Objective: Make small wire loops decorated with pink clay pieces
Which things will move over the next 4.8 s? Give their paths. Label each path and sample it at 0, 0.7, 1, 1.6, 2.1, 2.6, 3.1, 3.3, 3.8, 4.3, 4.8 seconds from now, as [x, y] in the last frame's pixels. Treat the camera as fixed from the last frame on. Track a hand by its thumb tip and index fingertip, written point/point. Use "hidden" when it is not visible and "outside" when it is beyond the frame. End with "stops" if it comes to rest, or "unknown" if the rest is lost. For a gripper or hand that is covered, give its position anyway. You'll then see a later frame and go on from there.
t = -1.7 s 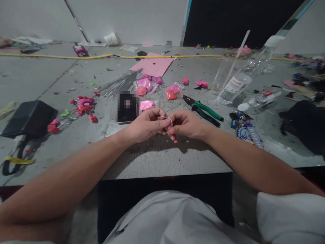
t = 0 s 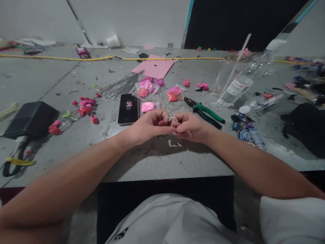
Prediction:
left hand: [176, 131]/[165, 124] [171, 115]/[163, 121] [171, 117]/[165, 121] [170, 117]/[167, 120] [172, 116]/[168, 121] [172, 117]/[167, 122] [173, 117]/[166, 123] [173, 117]/[164, 124] [168, 125]/[164, 129] [167, 119]/[162, 123] [167, 120]/[163, 123]
right hand: [175, 132]/[179, 128] [166, 121]/[176, 122] [168, 120]/[173, 122] [167, 116]/[170, 122] [163, 124]/[171, 122] [164, 123]/[171, 121] [169, 125]/[170, 124] [167, 126]/[172, 129] [170, 128]/[174, 132] [168, 121]/[172, 126] [166, 127]/[167, 125]

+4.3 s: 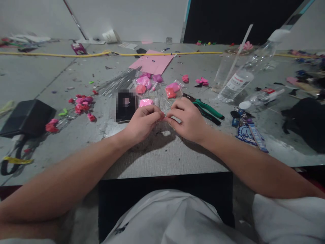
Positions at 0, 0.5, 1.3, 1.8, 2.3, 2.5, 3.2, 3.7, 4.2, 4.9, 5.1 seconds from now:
thin silver wire loop: [164, 120] [163, 120] [165, 120] [167, 124] [166, 117] [167, 116] [164, 119] [165, 118] [169, 127] [167, 125] [164, 126]
left hand: [165, 116]/[160, 120] [165, 117]/[161, 120] [164, 114]/[154, 120] [168, 122]/[166, 126] [170, 117]/[167, 118] [171, 115]/[167, 116] [165, 112]/[163, 115] [169, 112]/[166, 115] [170, 124]/[169, 125] [167, 121]/[166, 123] [165, 119]/[164, 118]
right hand: [165, 118]/[170, 123] [163, 124]/[165, 122] [165, 123]/[168, 122] [166, 130]/[170, 129] [167, 114]/[177, 116] [166, 112]/[177, 115] [162, 121]/[170, 120] [167, 123]/[173, 123] [174, 132]/[175, 139] [169, 135]/[175, 136] [167, 138]/[170, 137]

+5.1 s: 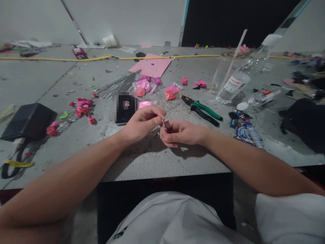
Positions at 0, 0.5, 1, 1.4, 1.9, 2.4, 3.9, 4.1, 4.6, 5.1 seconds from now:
thin silver wire loop: [162, 127] [163, 125] [160, 117] [163, 113] [164, 115] [164, 116] [165, 118] [164, 117] [164, 117] [166, 119]
left hand: [164, 121]/[162, 120] [165, 116]/[164, 119] [162, 110]/[158, 113] [168, 119]/[166, 111] [164, 118]/[166, 117] [165, 117]/[163, 119] [165, 123]/[163, 124] stops
right hand: [166, 139]/[169, 139] [165, 132]/[166, 134] [165, 121]/[166, 122] [169, 114]/[172, 116] [167, 113]/[169, 113] [164, 114]/[164, 113] [165, 121]/[163, 112] [164, 119]/[164, 112] [166, 117]/[166, 113] [167, 118]/[168, 118]

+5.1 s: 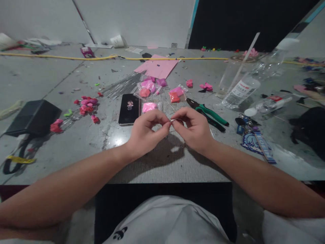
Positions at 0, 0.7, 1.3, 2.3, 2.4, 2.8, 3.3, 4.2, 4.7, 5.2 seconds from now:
thin silver wire loop: [171, 123] [169, 126] [170, 130] [172, 124] [170, 120] [169, 119] [167, 120] [167, 118] [168, 113] [163, 109]
left hand: [170, 126]/[168, 128] [165, 122]/[161, 124] [175, 124]/[165, 127] [175, 130]/[177, 121] [172, 123]/[175, 120] [172, 113]/[174, 120] [169, 110]/[172, 122] [171, 109]/[167, 124] [163, 104]/[164, 117] [162, 104]/[160, 115]
right hand: [172, 121]/[172, 122] [173, 121]/[167, 119] [168, 125]/[170, 123] [176, 120]/[179, 121] [175, 120]/[178, 121] [176, 120]/[178, 121] [173, 121]/[174, 122] [168, 120]/[170, 123] [169, 119]/[170, 120] [184, 122]/[194, 109]

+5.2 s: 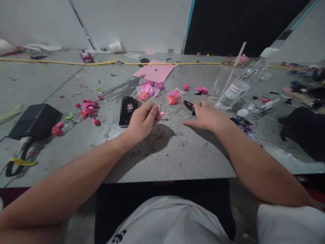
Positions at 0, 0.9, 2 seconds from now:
thin silver wire loop: [162, 110] [155, 106] [151, 123]
green and black pliers: [199, 112] [186, 116] [186, 133]
left hand: [161, 106]/[159, 116] [154, 106]/[161, 106] [158, 117]/[166, 118]
right hand: [182, 123]/[191, 111] [201, 138]/[184, 127] [207, 151]/[186, 143]

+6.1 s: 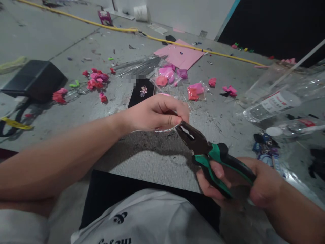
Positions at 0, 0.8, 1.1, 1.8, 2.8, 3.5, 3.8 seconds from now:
thin silver wire loop: [170, 121] [169, 117] [166, 118] [162, 126] [186, 110] [194, 114] [194, 117]
green and black pliers: [209, 153] [208, 142] [205, 142] [198, 150] [215, 119] stops
left hand: [192, 126]/[183, 128] [192, 114]/[181, 121] [185, 119]/[178, 122] [172, 125]/[171, 128] [185, 102]/[179, 106] [194, 114]/[188, 120] [191, 118]/[190, 120]
right hand: [270, 211]/[221, 178] [247, 191]/[213, 160] [235, 184]/[210, 160] [213, 179]/[189, 153] [208, 122]/[209, 113] [199, 119]/[200, 120] [196, 122]/[200, 125]

